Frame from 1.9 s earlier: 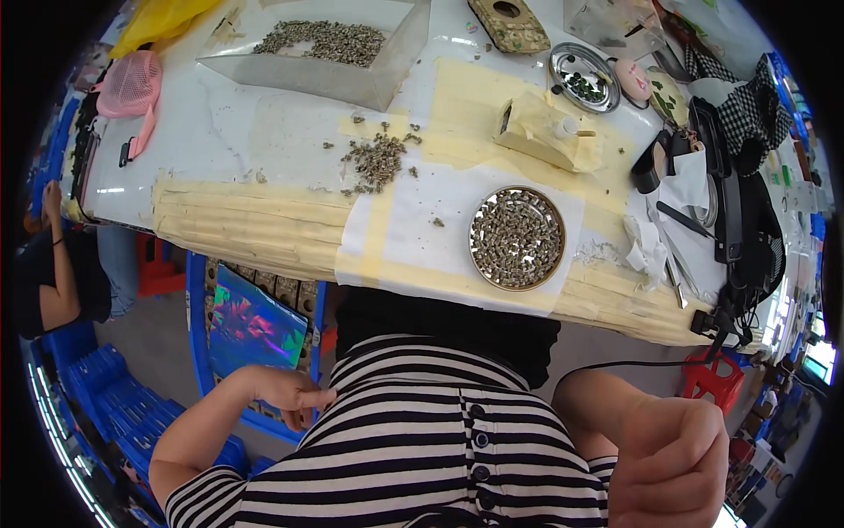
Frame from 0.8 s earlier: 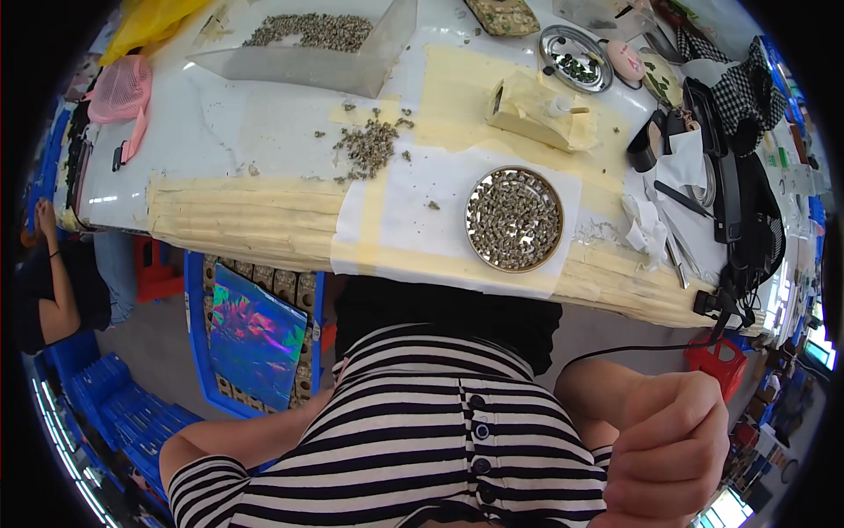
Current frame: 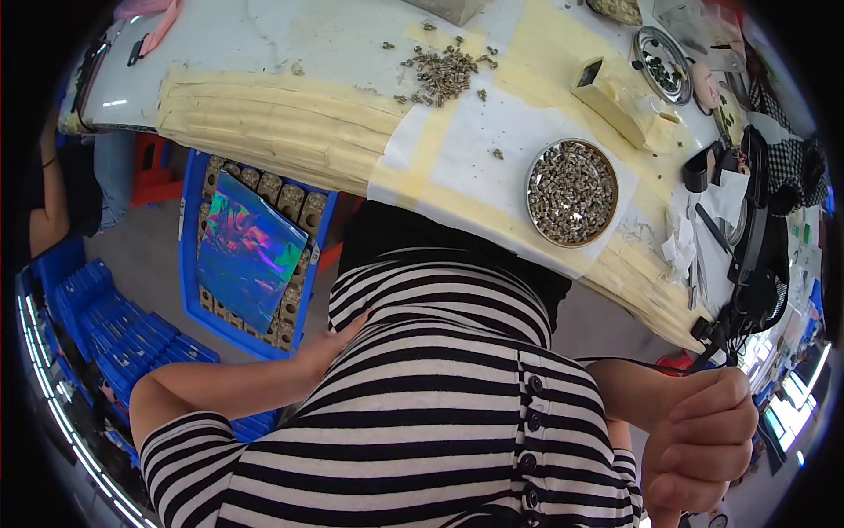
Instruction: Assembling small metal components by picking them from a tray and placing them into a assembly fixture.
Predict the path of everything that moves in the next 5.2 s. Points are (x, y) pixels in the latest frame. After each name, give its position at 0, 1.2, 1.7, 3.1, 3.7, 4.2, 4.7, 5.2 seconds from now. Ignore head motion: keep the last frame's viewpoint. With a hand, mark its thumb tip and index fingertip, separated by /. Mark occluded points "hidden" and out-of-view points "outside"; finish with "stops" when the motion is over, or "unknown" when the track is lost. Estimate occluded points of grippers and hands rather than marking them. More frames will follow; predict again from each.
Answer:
small camouflage-colored component: hidden hidden hidden (579, 179) (577, 160) (576, 169) (579, 161) (580, 175)
left hand: (370, 312)/(361, 337) (352, 299)/(340, 326) (425, 186)/(433, 164) (558, 188)/(593, 162) (549, 166)/(577, 139) (554, 171)/(584, 147) (553, 164)/(584, 140) (564, 186)/(574, 170)
right hand: outside/(651, 486) (651, 441)/(663, 385) (636, 399)/(651, 351) (587, 180)/(575, 179) (589, 194)/(605, 158) (593, 194)/(592, 167) (587, 189)/(601, 158) (576, 197)/(607, 167)

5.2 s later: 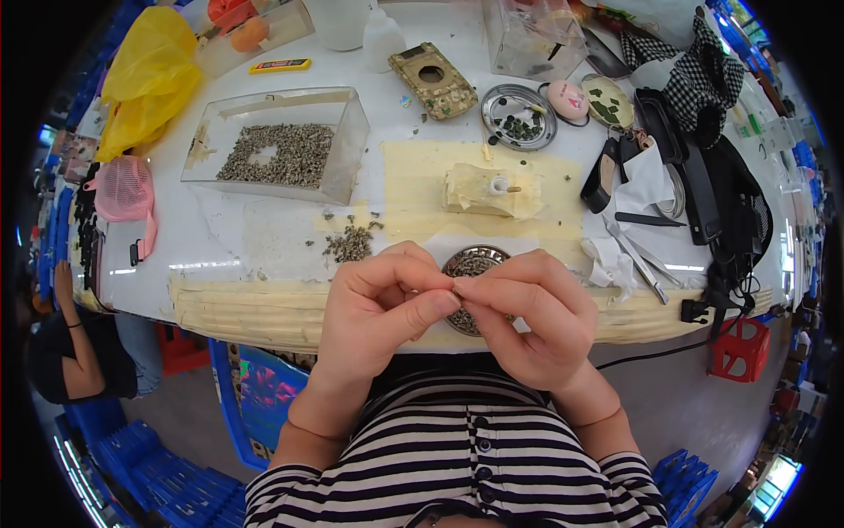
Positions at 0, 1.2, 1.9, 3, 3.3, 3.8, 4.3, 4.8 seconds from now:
small camouflage-colored component: (455, 288) (467, 287) (470, 273) (466, 251) (459, 252) (462, 254) stops
thin glue applicator with wooden handle: (512, 189) (512, 189) (512, 189) (512, 189) (540, 192) (523, 236) (519, 237) (540, 219)
left hand: (447, 302)/(449, 286) (454, 295)/(465, 285) (459, 280)/(458, 253) (455, 258)/(454, 234) (450, 258)/(448, 236) unknown
right hand: (469, 299)/(461, 277) (471, 285)/(478, 274) (479, 282)/(482, 265) (526, 201)/(536, 184) (538, 205)/(554, 190) (517, 230)/(533, 230) (515, 227)/(530, 230) (542, 211)/(551, 217)

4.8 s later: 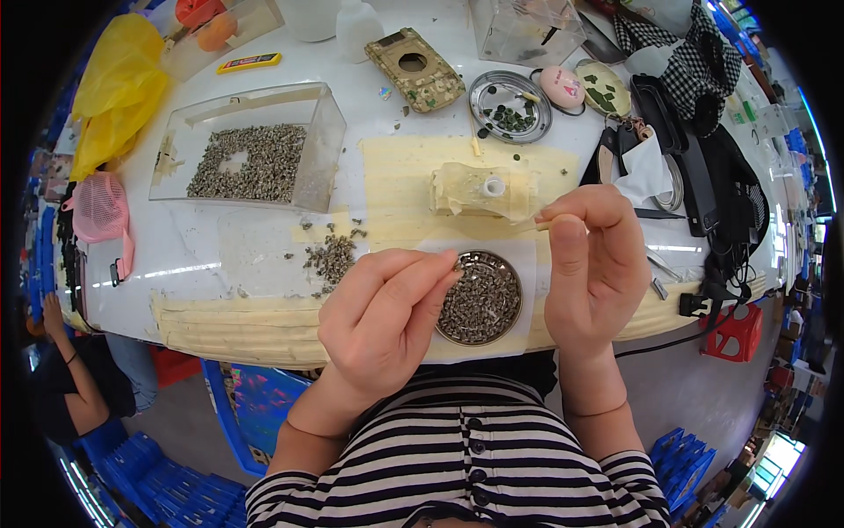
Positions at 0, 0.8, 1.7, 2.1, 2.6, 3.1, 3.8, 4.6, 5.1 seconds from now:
small camouflage-colored component: (458, 265) (455, 280) (449, 269) (462, 289) (455, 277) (463, 284) (461, 290) (461, 290) (455, 283)
thin glue applicator with wooden handle: (539, 226) (511, 184) stops
left hand: (447, 274)/(445, 249) (442, 284)/(444, 261) (435, 279)/(439, 255) (445, 295)/(451, 270) (439, 286)/(444, 264) (443, 291)/(452, 272) (445, 297)/(451, 274) (443, 296)/(451, 275) (440, 287)/(449, 265)
right hand: (541, 216)/(550, 222) (474, 277)/(465, 263) (467, 300)/(461, 273) (458, 304)/(456, 285) (462, 298)/(464, 270) (464, 299)/(475, 280) (460, 305)/(460, 282) (460, 302)/(462, 276) (457, 313)/(463, 290)

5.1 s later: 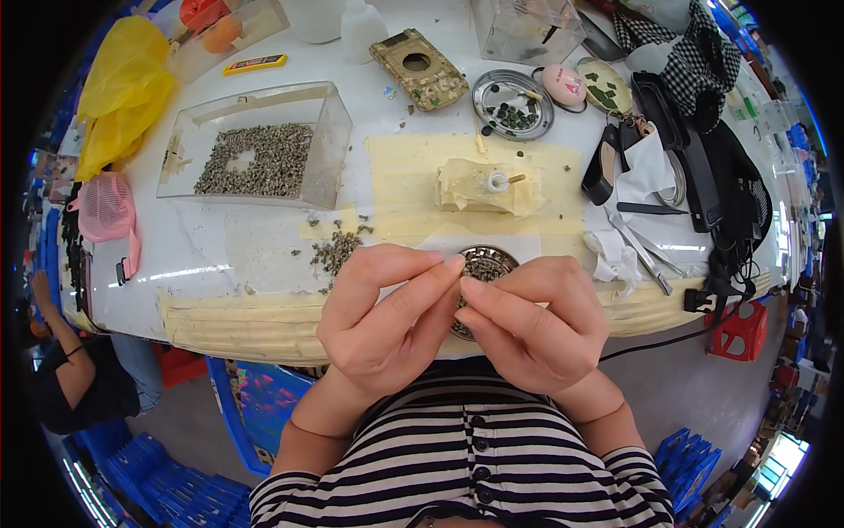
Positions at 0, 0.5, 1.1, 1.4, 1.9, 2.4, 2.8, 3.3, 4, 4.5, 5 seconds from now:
small camouflage-colored component: (462, 276) (467, 283) (460, 275) (463, 277) (473, 300) (464, 275) (476, 293) (473, 288) (477, 293) (468, 280) (475, 288)
left hand: (447, 281)/(456, 258) (448, 291)/(457, 268) (446, 281)/(454, 257) (446, 285)/(454, 262) (453, 303)/(468, 281) (449, 287)/(454, 264) (452, 301)/(469, 278) (452, 294)/(467, 273) (455, 299)/(473, 278) (452, 290)/(462, 269) (453, 297)/(470, 277)

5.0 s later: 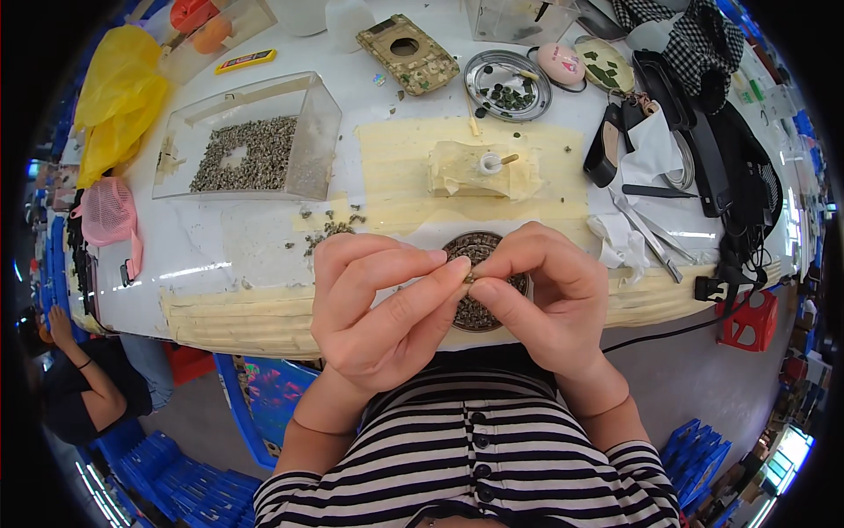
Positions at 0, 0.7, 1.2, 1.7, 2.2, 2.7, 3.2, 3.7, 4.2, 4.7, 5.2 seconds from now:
small camouflage-colored component: (470, 277) (467, 275) (470, 275) (469, 274) (476, 286) (479, 292) (468, 271) (468, 269) (474, 278) (473, 272) (466, 274)
right hand: (470, 293)/(478, 271) (467, 291)/(473, 264) (472, 294)/(485, 274) (474, 292)/(480, 269) (478, 297)/(476, 282) (479, 303)/(478, 289) (476, 298)/(485, 276) (474, 294)/(480, 264) (470, 293)/(475, 273) (473, 285)/(488, 261) (516, 270)/(528, 249)

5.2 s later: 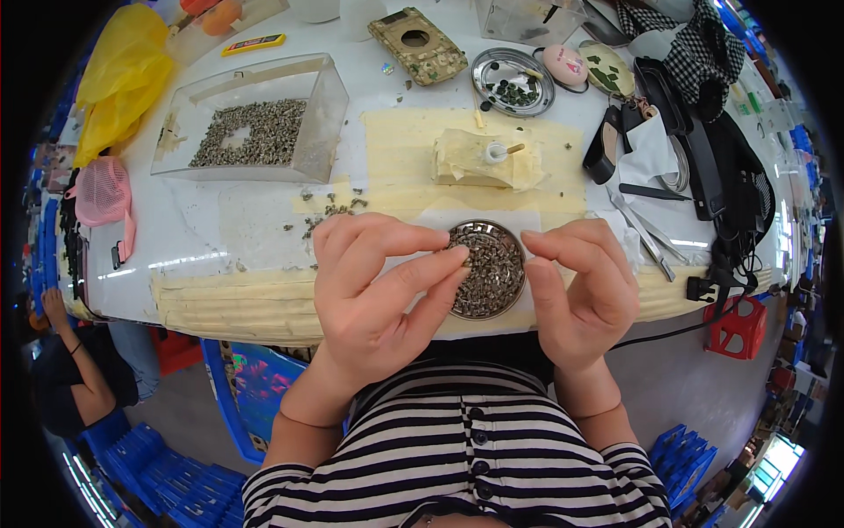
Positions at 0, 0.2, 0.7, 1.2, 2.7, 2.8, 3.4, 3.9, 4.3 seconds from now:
small camouflage-colored component: hidden hidden hidden (387, 239) (433, 292) (434, 293) (430, 282) (432, 286) (446, 299)
left hand: (449, 277)/(459, 256) (442, 294)/(454, 276) (337, 248)/(333, 228) (379, 248)/(372, 236) (429, 299)/(427, 274) (428, 298)/(426, 275) (423, 286)/(424, 268) (425, 289)/(427, 271) (435, 298)/(442, 285)
right hand: (516, 259)/(530, 238) (543, 252)/(549, 237) (539, 249)/(542, 238) (530, 249)/(536, 239) (445, 295)/(448, 288) (446, 294)/(448, 286) (454, 295)/(440, 274) (455, 303)/(437, 281) (457, 300)/(451, 291)

